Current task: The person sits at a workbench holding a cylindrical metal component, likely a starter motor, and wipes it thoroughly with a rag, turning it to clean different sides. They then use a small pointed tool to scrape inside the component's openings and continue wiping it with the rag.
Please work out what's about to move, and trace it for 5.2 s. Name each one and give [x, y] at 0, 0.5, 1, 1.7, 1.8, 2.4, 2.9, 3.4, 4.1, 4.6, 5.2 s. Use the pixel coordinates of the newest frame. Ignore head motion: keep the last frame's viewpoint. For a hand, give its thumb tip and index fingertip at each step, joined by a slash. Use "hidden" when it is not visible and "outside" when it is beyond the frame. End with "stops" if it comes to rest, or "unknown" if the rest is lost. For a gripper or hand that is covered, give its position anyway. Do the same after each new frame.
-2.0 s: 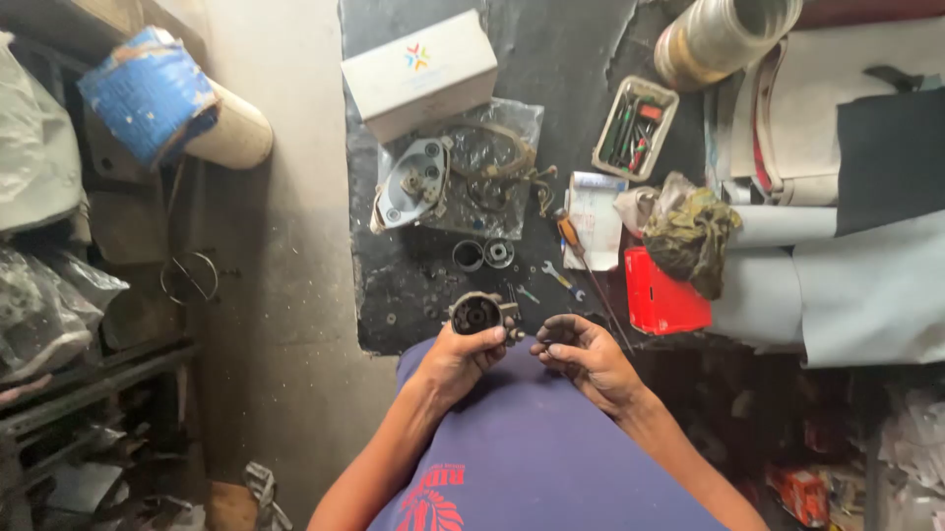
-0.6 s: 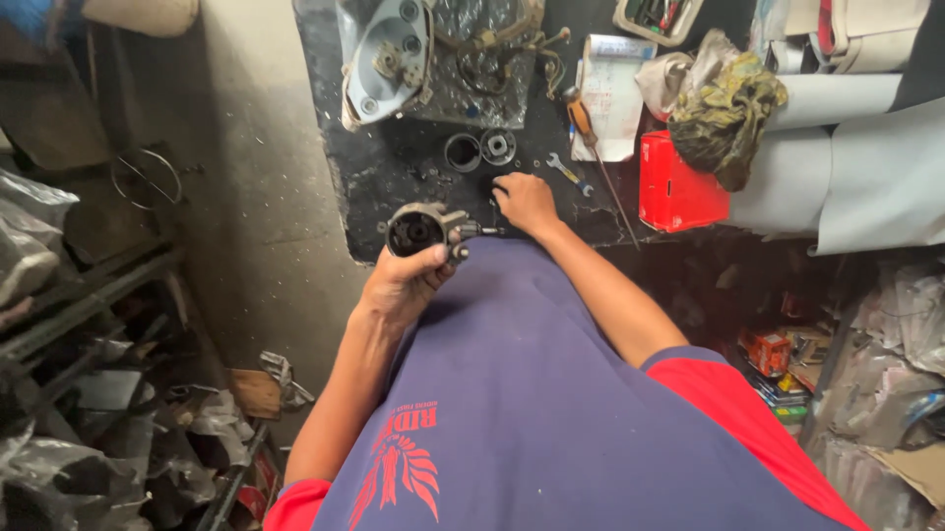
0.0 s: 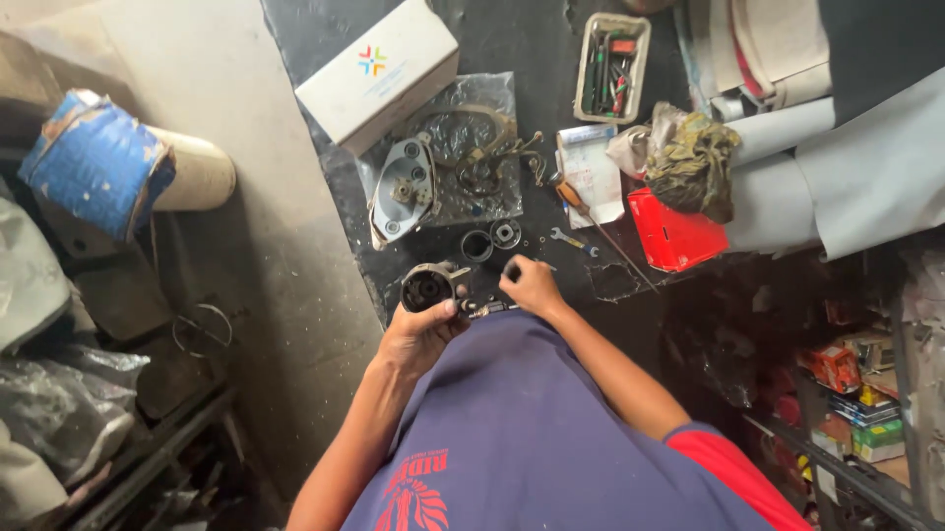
cylindrical metal starter motor housing: [428, 289] [454, 305] [455, 312] [444, 304] [446, 307] [458, 301] [442, 301] [443, 307] [459, 309] [461, 321] [463, 313]
small metal terminal bolt: [468, 307] [496, 327] [492, 336] [479, 326] [482, 328] [508, 314] [491, 311] [490, 315] [505, 313] [502, 319] [509, 311]
left hand: [452, 308]/[448, 275] [475, 324]/[474, 285] [478, 330]/[479, 286] [465, 326]/[465, 283] [468, 326]/[468, 285] [484, 318]/[478, 280] [472, 315]/[461, 278] [470, 320]/[458, 285] [487, 320]/[472, 288] [486, 323]/[471, 297] [491, 317]/[477, 293]
right hand: [503, 279]/[510, 275] [515, 331]/[521, 316] [501, 349]/[496, 328] [503, 297]/[505, 289] [487, 293]/[494, 288] [525, 301]/[526, 290] [603, 269]/[606, 254] [550, 243]/[551, 236] [541, 245]/[549, 239] [539, 253]/[547, 246] [537, 251]/[542, 245]

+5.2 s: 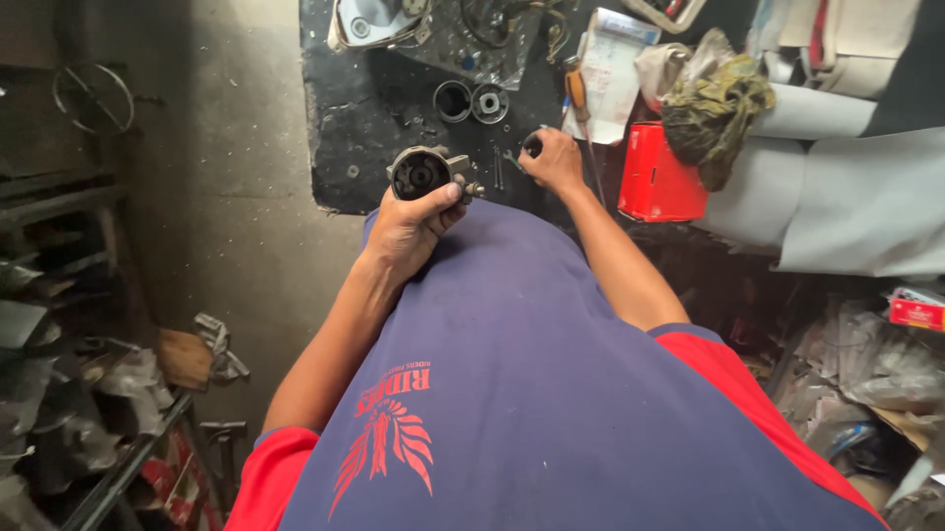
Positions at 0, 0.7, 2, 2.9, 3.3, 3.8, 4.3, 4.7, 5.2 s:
cylindrical metal starter motor housing: [421, 174] [431, 167] [444, 179] [448, 182] [453, 183] [454, 183] [421, 169] [451, 173] [467, 170]
small metal terminal bolt: [474, 189] [482, 188] [501, 200] [506, 204] [506, 202] [503, 196] [521, 154] [527, 137] [527, 137]
left hand: [452, 188]/[443, 157] [463, 184]/[457, 156] [479, 196]/[466, 155] [490, 206]/[472, 157] [495, 208]/[472, 157] [497, 207]/[470, 154] [365, 141]/[441, 154] [395, 127]/[482, 165] [415, 135]/[495, 169]
right hand: [521, 149]/[527, 145] [558, 158]/[557, 146] [506, 244]/[516, 206] [512, 204]/[525, 203] [520, 194]/[522, 206] [515, 189]/[517, 213] [525, 144]/[531, 165] [534, 149]/[535, 167] [536, 151]/[537, 149]

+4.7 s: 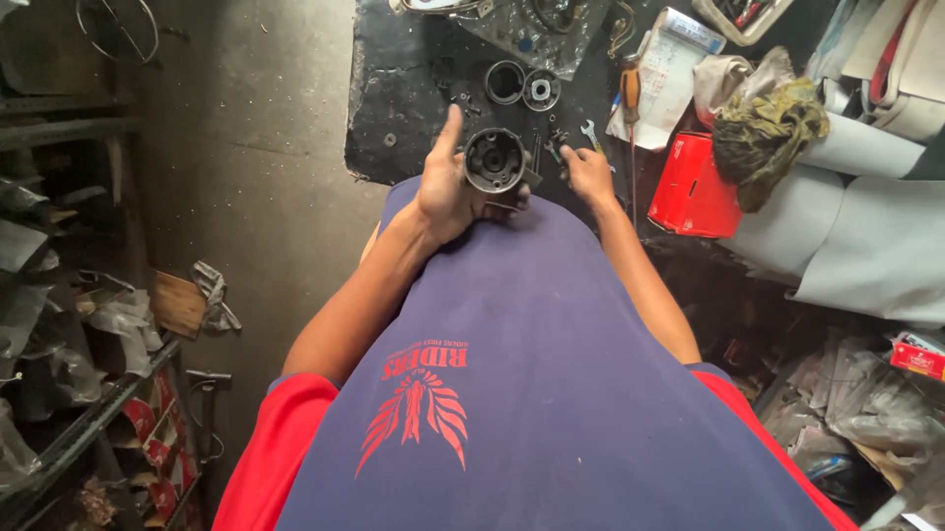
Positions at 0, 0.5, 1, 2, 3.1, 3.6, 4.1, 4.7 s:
cylindrical metal starter motor housing: [495, 161] [515, 160] [525, 207] [529, 219] [512, 188] [501, 169] [522, 164] [525, 133]
dirty yellow rag: [768, 136] [768, 136] [768, 136] [768, 136] [768, 136] [770, 129] [706, 132] [576, 139]
left hand: [445, 105]/[526, 157] [469, 117]/[543, 163] [475, 149]/[553, 212] [481, 159]/[551, 222] [463, 130]/[539, 209] [452, 96]/[529, 171] [479, 93]/[543, 157] [528, 147]/[543, 120]
right hand: [564, 146]/[561, 165] [576, 149]/[576, 148] [578, 198]/[562, 181] [562, 257]/[531, 198] [598, 167]/[607, 162] [763, 151]/[790, 146] unknown

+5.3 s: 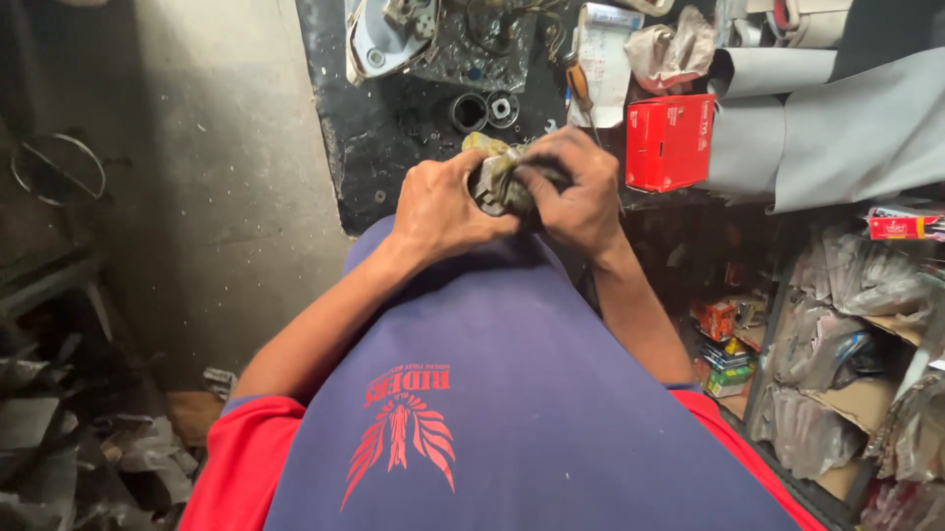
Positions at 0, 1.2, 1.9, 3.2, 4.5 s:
cylindrical metal starter motor housing: [492, 184] [481, 184] [474, 165] [517, 190] [511, 196]
dirty yellow rag: [512, 171] [441, 123] [491, 187] [464, 197] [445, 198]
left hand: [517, 211]/[491, 159] [465, 134]/[495, 178] [474, 152]/[472, 164] [523, 221]/[490, 148] [525, 232]/[478, 171]
right hand: [520, 176]/[526, 161] [491, 194]/[475, 167] [490, 213]/[486, 205] [574, 163]/[514, 163] [540, 223]/[501, 179]

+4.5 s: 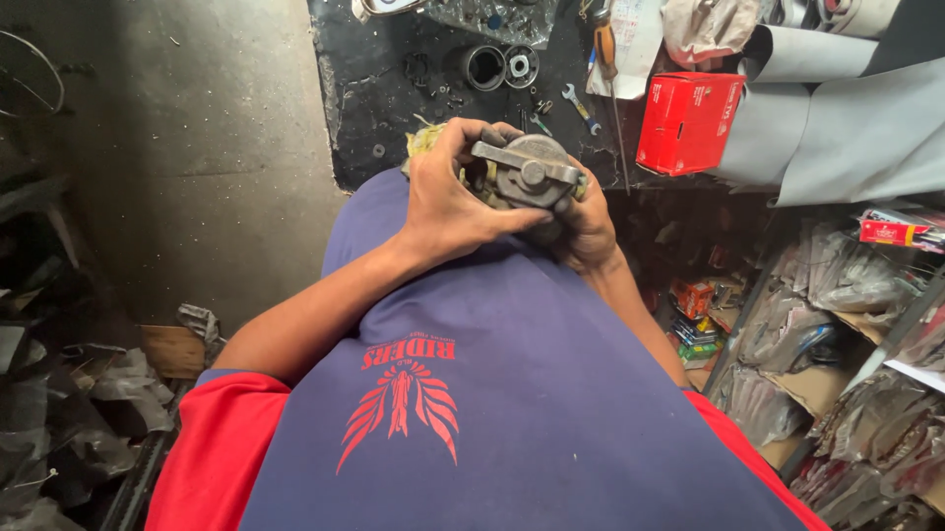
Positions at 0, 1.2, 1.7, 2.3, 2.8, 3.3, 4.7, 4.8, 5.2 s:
cylindrical metal starter motor housing: [530, 171] [534, 196] [485, 133] [495, 136] [494, 131] [501, 141] [512, 146] [525, 157] [534, 147]
dirty yellow rag: [480, 177] [548, 233] [587, 200] [493, 101] [509, 108] [494, 100] [510, 100] [539, 115] [551, 187]
left hand: [542, 212]/[497, 141] [549, 232]/[498, 148] [459, 97]/[508, 152] [496, 107]/[528, 132] [489, 95]/[500, 127] [494, 102]/[504, 122] [528, 142]/[504, 134] [546, 154]/[516, 138] [554, 139]/[516, 151]
right hand: [561, 205]/[519, 150] [575, 232]/[549, 200] [657, 204]/[651, 180] [500, 191]/[499, 163] [525, 154]/[522, 128] [533, 171]/[520, 159] [518, 192]/[516, 167] [521, 191]/[524, 163] [526, 195]/[531, 178]

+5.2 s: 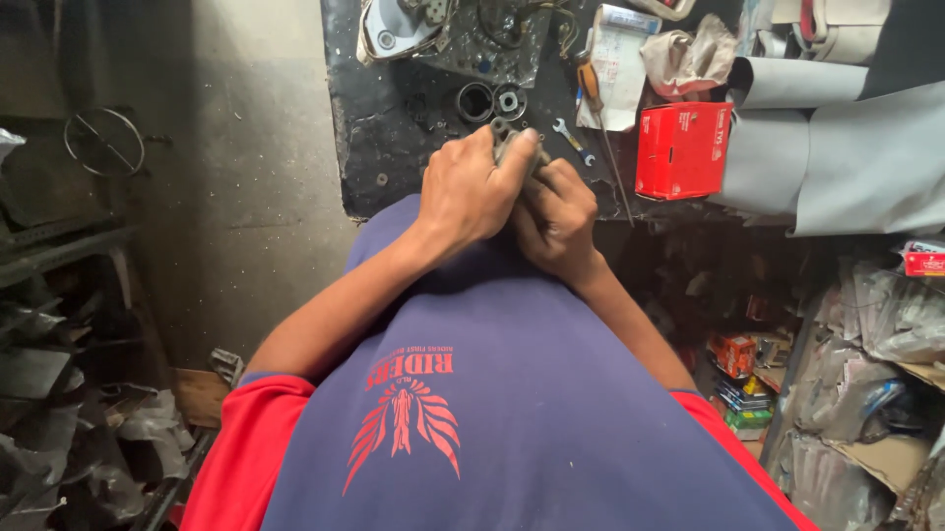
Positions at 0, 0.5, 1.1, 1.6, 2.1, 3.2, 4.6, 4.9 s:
cylindrical metal starter motor housing: [517, 149] [530, 183] [562, 192] [590, 199] [613, 192] [560, 173] [538, 161] [509, 178]
dirty yellow rag: [534, 184] [543, 241] [669, 205] [665, 124] [668, 113] [597, 148] [654, 195] [663, 152]
left hand: [531, 138]/[504, 156] [546, 189]/[526, 148] [532, 141]/[587, 189] [559, 148]/[633, 193] [581, 139]/[650, 183] [566, 150]/[555, 176] [514, 154]/[552, 136] [458, 139]/[540, 161]
right hand: [513, 194]/[514, 175] [551, 205]/[525, 190] [785, 194]/[720, 150] [725, 124]/[725, 106] [780, 127]/[783, 122] [591, 212]/[582, 196] [709, 174]/[659, 133] [733, 169]/[745, 128]

